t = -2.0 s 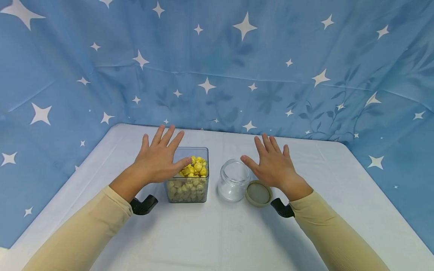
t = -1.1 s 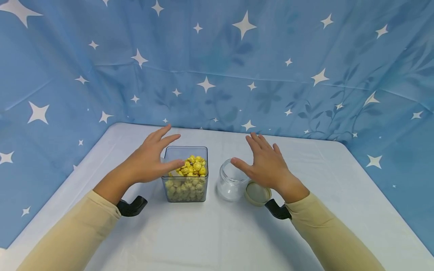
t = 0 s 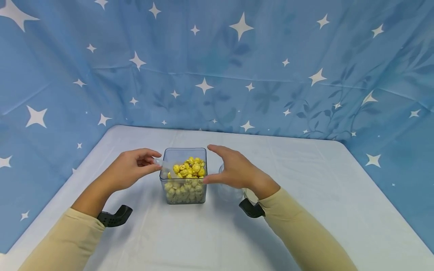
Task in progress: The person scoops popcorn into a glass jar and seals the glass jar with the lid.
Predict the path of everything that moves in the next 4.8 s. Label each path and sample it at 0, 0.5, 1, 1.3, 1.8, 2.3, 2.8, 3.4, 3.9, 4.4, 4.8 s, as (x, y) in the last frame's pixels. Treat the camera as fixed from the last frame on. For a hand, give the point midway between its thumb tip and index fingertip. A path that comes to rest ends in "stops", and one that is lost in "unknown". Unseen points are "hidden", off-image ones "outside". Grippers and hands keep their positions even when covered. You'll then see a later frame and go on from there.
translucent plastic scoop: (172, 173) (173, 173) (174, 172) (174, 169) (174, 168) (174, 166) (175, 163) (173, 160) (170, 158) (168, 156) (173, 154)
left hand: (164, 163) (166, 162) (165, 160) (161, 158) (156, 157) (154, 157) (154, 156) (153, 153) (148, 151) (146, 150) (151, 149)

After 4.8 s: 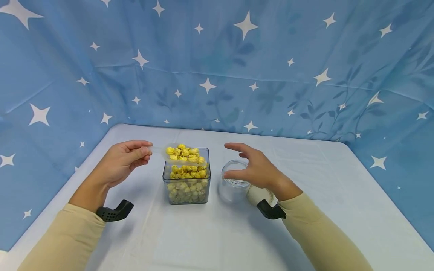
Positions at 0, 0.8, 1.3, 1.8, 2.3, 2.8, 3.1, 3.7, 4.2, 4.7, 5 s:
translucent plastic scoop: (176, 154) (195, 152) (204, 153) (210, 154) (212, 154) (216, 155) stops
left hand: (154, 148) (173, 143) (183, 142) (190, 143) (194, 143) (199, 142) (199, 142) stops
right hand: (227, 159) (240, 174) stops

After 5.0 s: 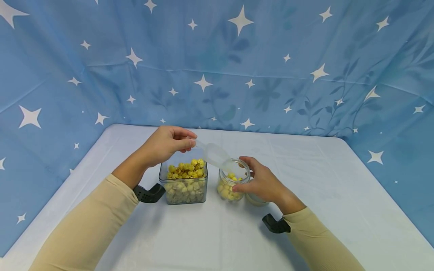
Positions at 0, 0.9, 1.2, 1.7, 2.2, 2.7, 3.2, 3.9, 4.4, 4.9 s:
translucent plastic scoop: (214, 154) (188, 146) (170, 147) (160, 149) (164, 149) (167, 151) (170, 153) (171, 153) (172, 161) (174, 163)
left hand: (198, 141) (166, 137) (147, 138) (138, 139) (148, 137) (158, 138) (166, 142) (170, 140) (173, 145) (170, 149)
right hand: (239, 172) (239, 164) (233, 161) (213, 155) (200, 160) unknown

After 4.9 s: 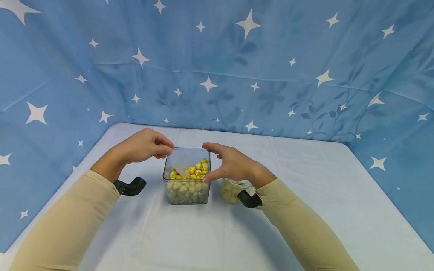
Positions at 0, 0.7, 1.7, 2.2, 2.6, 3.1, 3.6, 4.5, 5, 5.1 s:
translucent plastic scoop: (178, 163) (177, 165) (177, 166) (178, 166) (177, 167) (178, 167) (180, 165) (178, 153) (184, 148) (189, 145)
left hand: (174, 150) (171, 151) (164, 153) (164, 152) (164, 153) (167, 154) (165, 150) (157, 142) (164, 137) (167, 135)

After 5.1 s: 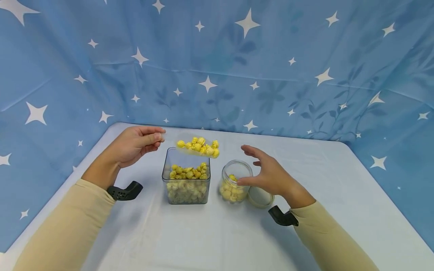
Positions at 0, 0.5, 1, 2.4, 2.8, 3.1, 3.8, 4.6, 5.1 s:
translucent plastic scoop: (189, 145) (209, 152) (213, 156) (218, 155) (218, 154) (212, 150) (170, 151) (169, 159) (172, 162)
left hand: (166, 135) (186, 141) (193, 146) (205, 141) (203, 140) (193, 136) (152, 131) (166, 140) (176, 143)
right hand: (241, 164) (242, 171) (242, 173) (243, 173) (243, 173) (243, 172) (215, 161) (205, 160) (205, 160)

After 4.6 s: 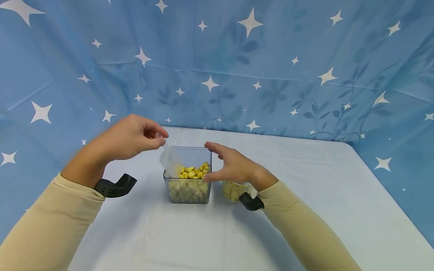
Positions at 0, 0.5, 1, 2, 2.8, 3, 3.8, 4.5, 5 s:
translucent plastic scoop: (171, 158) (174, 162) (175, 163) (177, 168) (183, 172) (184, 173) (181, 169) (181, 168) (181, 164)
left hand: (168, 140) (178, 143) (175, 145) (170, 156) (178, 163) (181, 163) (172, 157) (171, 154) (167, 149)

